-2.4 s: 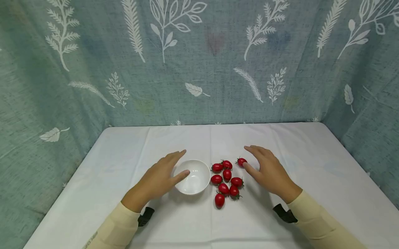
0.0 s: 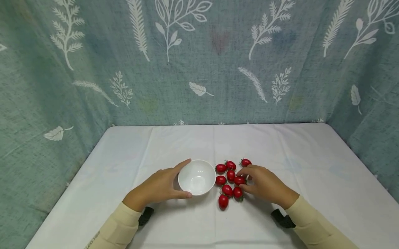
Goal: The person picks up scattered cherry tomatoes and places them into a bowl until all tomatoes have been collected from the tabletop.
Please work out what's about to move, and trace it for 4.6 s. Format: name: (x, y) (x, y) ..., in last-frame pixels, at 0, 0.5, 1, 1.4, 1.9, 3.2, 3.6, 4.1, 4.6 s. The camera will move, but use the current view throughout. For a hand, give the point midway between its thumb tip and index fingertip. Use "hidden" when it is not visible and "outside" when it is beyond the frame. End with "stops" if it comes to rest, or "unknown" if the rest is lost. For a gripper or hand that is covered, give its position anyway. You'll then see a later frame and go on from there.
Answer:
red cherry tomato: (240, 181) (237, 175) (224, 173) (208, 177) (201, 177) stops
right hand: (231, 182) (227, 177) (215, 175) (200, 177) (193, 177) (192, 179) (194, 175) (203, 169) (213, 164)

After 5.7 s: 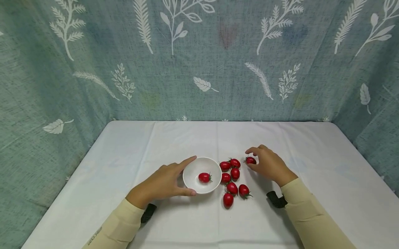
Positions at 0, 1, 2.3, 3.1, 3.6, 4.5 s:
red cherry tomato: (251, 161) (251, 161) (232, 162) (210, 168) (208, 172) (206, 177)
right hand: (239, 160) (241, 162) (223, 163) (201, 169) (199, 173) (198, 175)

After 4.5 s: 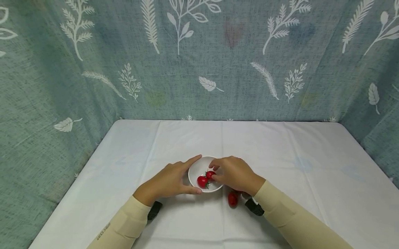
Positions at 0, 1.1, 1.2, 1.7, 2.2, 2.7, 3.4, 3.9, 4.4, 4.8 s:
right hand: (204, 174) (222, 162) (223, 160) (229, 158) (231, 161) stops

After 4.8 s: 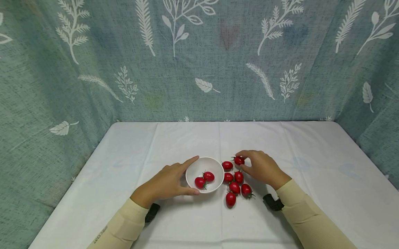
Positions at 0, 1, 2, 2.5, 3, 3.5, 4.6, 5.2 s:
red cherry tomato: (239, 160) (231, 157) (216, 172) (212, 174) (209, 176) (208, 177) (211, 180) (211, 180)
right hand: (229, 162) (222, 160) (208, 173) (204, 175) (200, 177) (200, 179) (208, 169) (217, 162)

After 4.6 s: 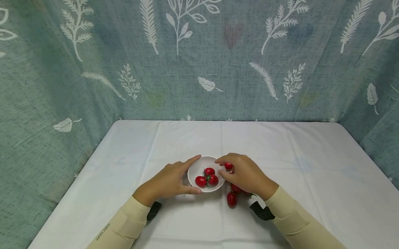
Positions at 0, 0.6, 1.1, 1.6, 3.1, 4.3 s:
right hand: (210, 168) (219, 162) (220, 164) (220, 166) (221, 164) (218, 161)

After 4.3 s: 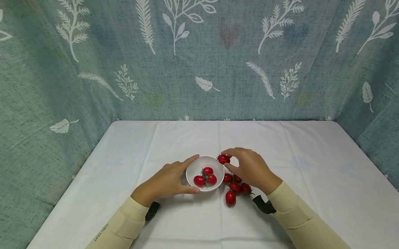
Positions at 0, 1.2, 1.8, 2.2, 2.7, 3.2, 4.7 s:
red cherry tomato: (224, 159) (213, 170) (213, 171) (215, 174) stops
right hand: (215, 160) (205, 169) (204, 171) (205, 172) (215, 164) (224, 169) (229, 175)

